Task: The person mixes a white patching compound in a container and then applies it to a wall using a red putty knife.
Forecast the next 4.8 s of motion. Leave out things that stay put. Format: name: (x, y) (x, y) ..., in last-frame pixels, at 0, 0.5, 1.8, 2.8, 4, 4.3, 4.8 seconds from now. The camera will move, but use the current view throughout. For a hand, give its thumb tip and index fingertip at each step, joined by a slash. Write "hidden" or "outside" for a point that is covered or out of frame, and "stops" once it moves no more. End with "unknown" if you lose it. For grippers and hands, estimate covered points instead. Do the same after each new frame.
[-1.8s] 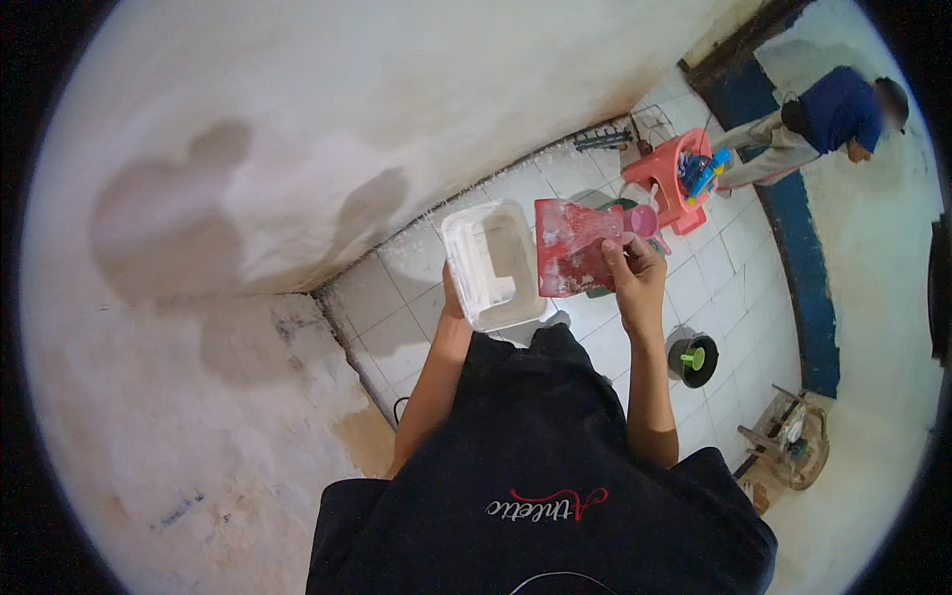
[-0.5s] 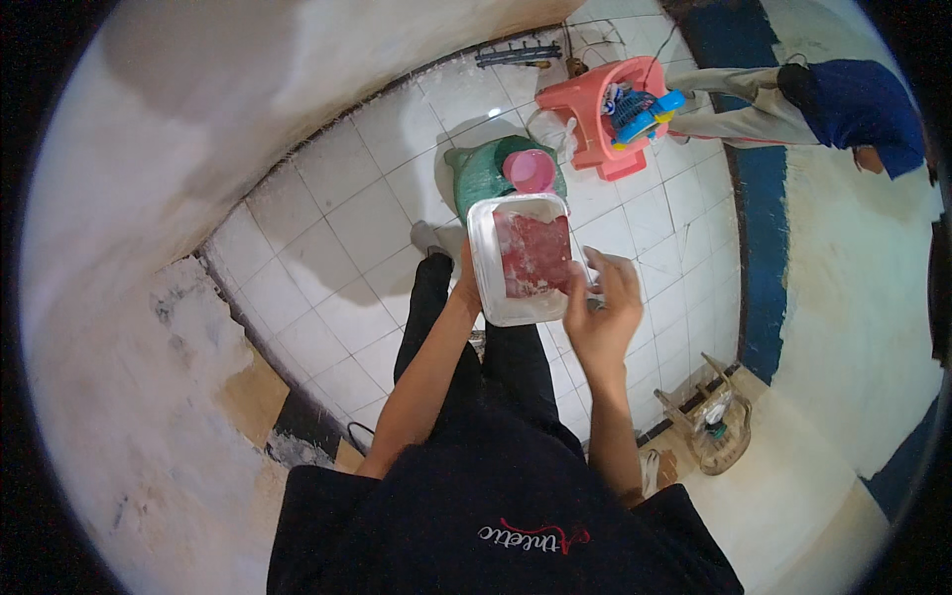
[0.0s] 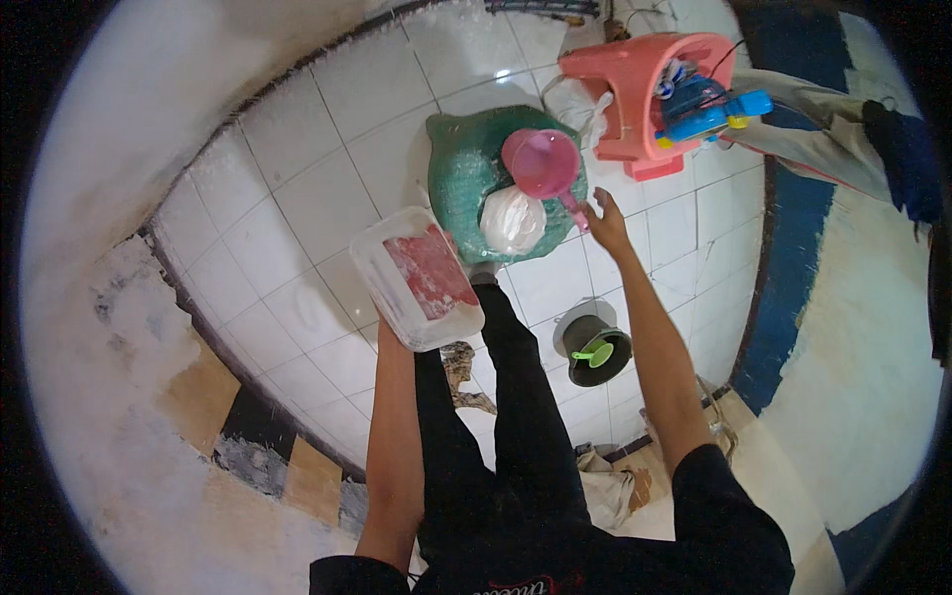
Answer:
white plastic container: (416, 278) (424, 240) (491, 207) (472, 195) (456, 199) (454, 200) (459, 210)
red putty knife: (430, 272) (433, 232) (493, 200) (476, 185) (460, 185) (459, 186) (462, 195)
pink water dipper: (541, 162) (547, 156) (598, 198) (579, 195) (544, 196) (538, 199) (568, 186)
left hand: (380, 270)/(401, 258) (369, 240)/(391, 219) (430, 212)/(469, 182) (420, 237)/(442, 198) (413, 250)/(431, 209) (413, 252)/(429, 209) (402, 256)/(419, 215)
right hand: (585, 203)/(593, 187) (550, 194)/(553, 217) (572, 262)/(570, 285) (554, 262)/(555, 285) (525, 262)/(524, 274) (522, 264)/(522, 278) (589, 261)/(582, 289)

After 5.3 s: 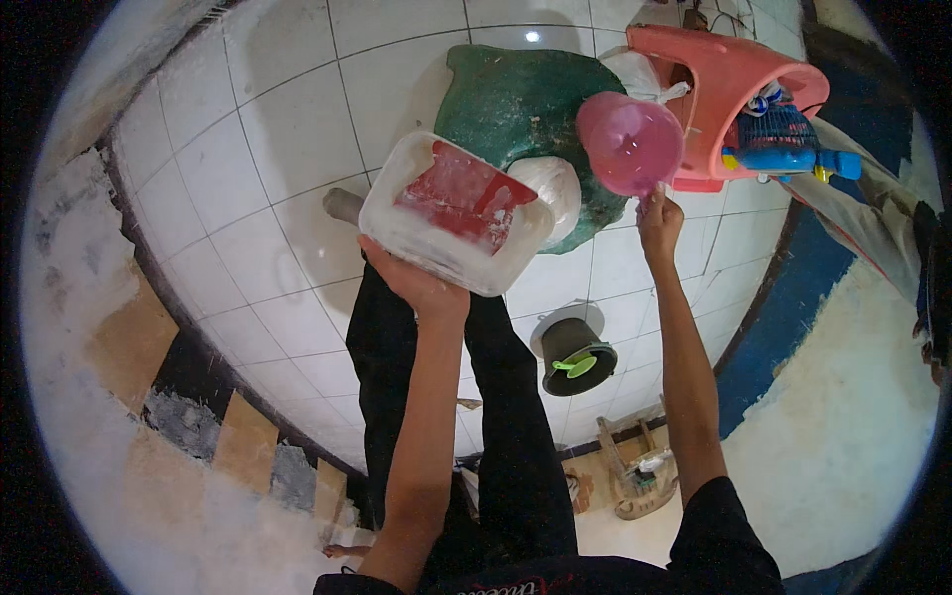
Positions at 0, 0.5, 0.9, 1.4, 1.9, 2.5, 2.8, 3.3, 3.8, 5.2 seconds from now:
white plastic container: (455, 213) (468, 233) (508, 252) (552, 563) hidden hidden hidden hidden hidden hidden
red putty knife: (466, 196) (487, 215) (537, 234) (607, 543) hidden hidden hidden hidden hidden hidden
pink water dipper: (631, 143) (602, 131) (633, 147) stops
left hand: (356, 242)/(389, 195) (344, 248)/(391, 195) (315, 261)/(399, 173) outside/(439, 489) unknown
right hand: (659, 184)/(641, 212) (636, 168)/(620, 189) (695, 179)/(691, 159) outside unknown

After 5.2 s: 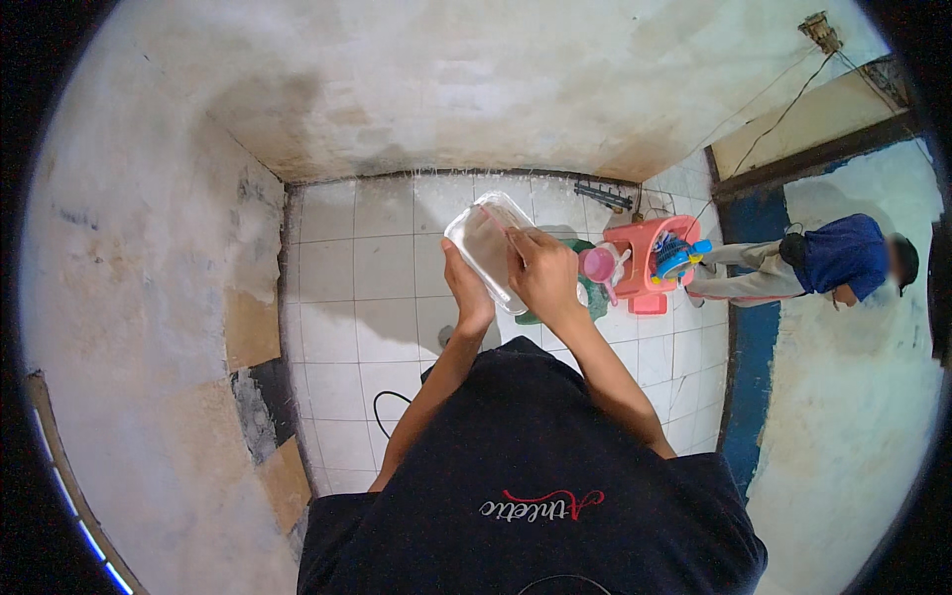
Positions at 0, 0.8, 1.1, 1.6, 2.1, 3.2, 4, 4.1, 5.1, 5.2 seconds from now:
white plastic container: (494, 251) (496, 255) (501, 254) (497, 258) (491, 254) (453, 140) (458, 111) stops
red putty knife: (497, 235) (497, 214) (499, 210) (477, 225) (486, 220) (447, 123) (481, 68) (483, 68) (487, 79) (492, 82)
left hand: (441, 245)/(474, 229) (445, 243)/(478, 231) (448, 243)/(479, 232) (449, 242)/(480, 229) (433, 239)/(466, 226) (398, 130)/(428, 120) (402, 103)/(431, 96) stops
right hand: (511, 255)/(507, 241) (512, 223)/(515, 222) (512, 219)/(513, 217) (492, 232)/(497, 231) (503, 227)/(503, 220) (467, 120)/(471, 119) (500, 75)/(502, 70) (505, 73)/(506, 67) (511, 77)/(519, 78) (512, 75)/(521, 78)

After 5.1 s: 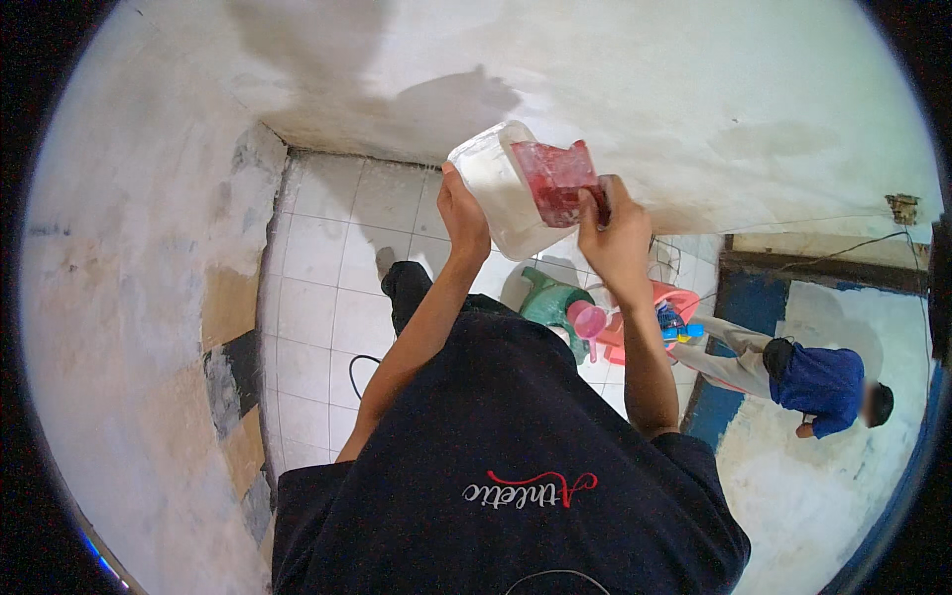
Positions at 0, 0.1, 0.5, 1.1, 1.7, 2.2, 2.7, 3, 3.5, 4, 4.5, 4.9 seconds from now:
white plastic container: (509, 190) (509, 191) (503, 187) (511, 170) (505, 175) (500, 180) (492, 194) (496, 190) (485, 190) (487, 183) (489, 177) (502, 177)
red putty knife: (558, 181) (561, 183) (544, 175) (556, 141) (547, 127) (551, 119) (559, 134) (563, 134) (560, 132) (554, 132) (545, 141) (506, 158)
left hand: (444, 166)/(478, 160) (446, 164)/(480, 157) (435, 167)/(488, 144) (432, 153)/(492, 125) (423, 160)/(483, 127) (419, 168)/(480, 132) (416, 176)/(477, 148) (426, 164)/(486, 146) (418, 169)/(472, 149) unknown
right hand: (587, 193)/(596, 196) (589, 187)/(597, 192) (576, 185)/(579, 191) (593, 164)/(591, 154) (586, 164)/(585, 147) (588, 156)/(591, 146) (587, 169)/(590, 160) (588, 166)/(589, 159) (586, 166)/(585, 160) (582, 164)/(581, 158) (573, 182)/(574, 150) (514, 204)/(510, 166)

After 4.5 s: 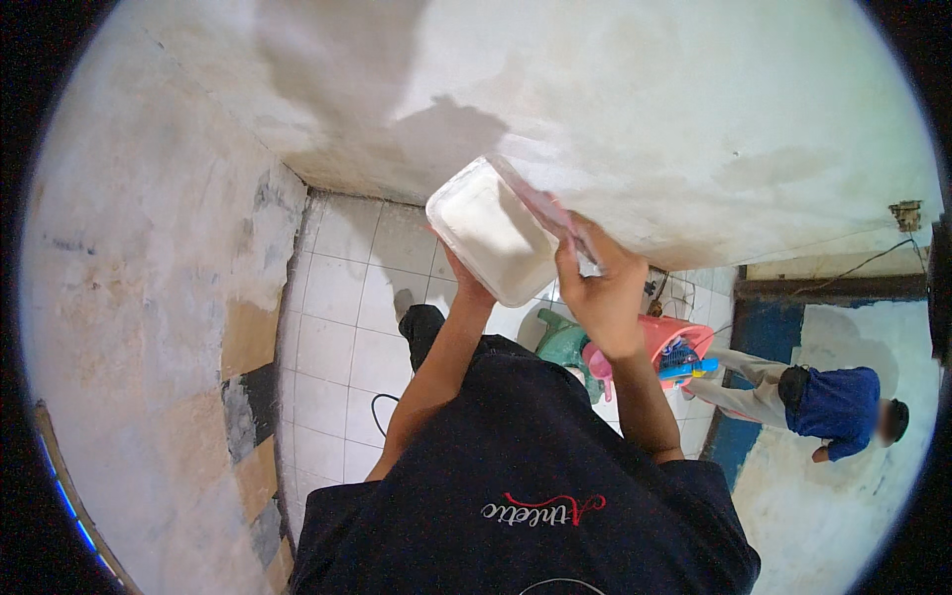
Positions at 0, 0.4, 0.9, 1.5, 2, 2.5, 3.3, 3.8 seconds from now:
white plastic container: (497, 231) (509, 230) (504, 233) (498, 236) (496, 232) (503, 234) (506, 243) (495, 258)
red putty knife: (541, 204) (509, 217) (499, 228) (509, 211) (489, 239) (492, 230) (537, 241) (511, 254)
right hand: (569, 240)/(568, 211) (518, 259)/(512, 225) (503, 264)/(496, 234) (528, 248)/(521, 216) (502, 282)/(495, 250) (515, 272)/(509, 240) (549, 255)/(560, 249) (528, 275)/(539, 263)

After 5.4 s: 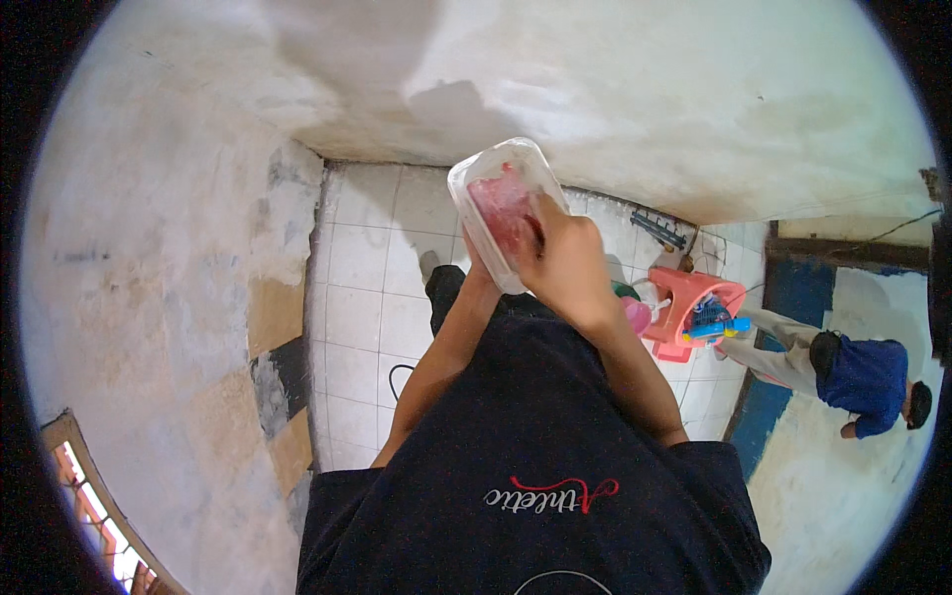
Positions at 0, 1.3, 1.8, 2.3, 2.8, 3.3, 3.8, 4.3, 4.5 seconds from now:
white plastic container: (509, 213) (504, 218) (507, 227) (511, 228) (517, 231) (515, 228) (492, 218) (468, 209) (468, 207)
red putty knife: (509, 211) (498, 208) (498, 180) (494, 175) (503, 190) (500, 203) (481, 224) (477, 247) (480, 236)
left hand: (465, 200)/(495, 171) (473, 204)/(503, 174) (462, 198)/(511, 177) (466, 193)/(516, 175) (471, 196)/(519, 182) (465, 199)/(516, 187) (447, 199)/(493, 187) (409, 189)/(459, 169) (409, 187)/(464, 166)
right hand: (529, 233)/(535, 210) (525, 236)/(527, 203) (549, 223)/(531, 182) (539, 213)/(522, 177) (553, 212)/(523, 177) (554, 215)/(521, 187) (538, 230)/(502, 205) (531, 240)/(495, 224) (538, 235)/(500, 213)

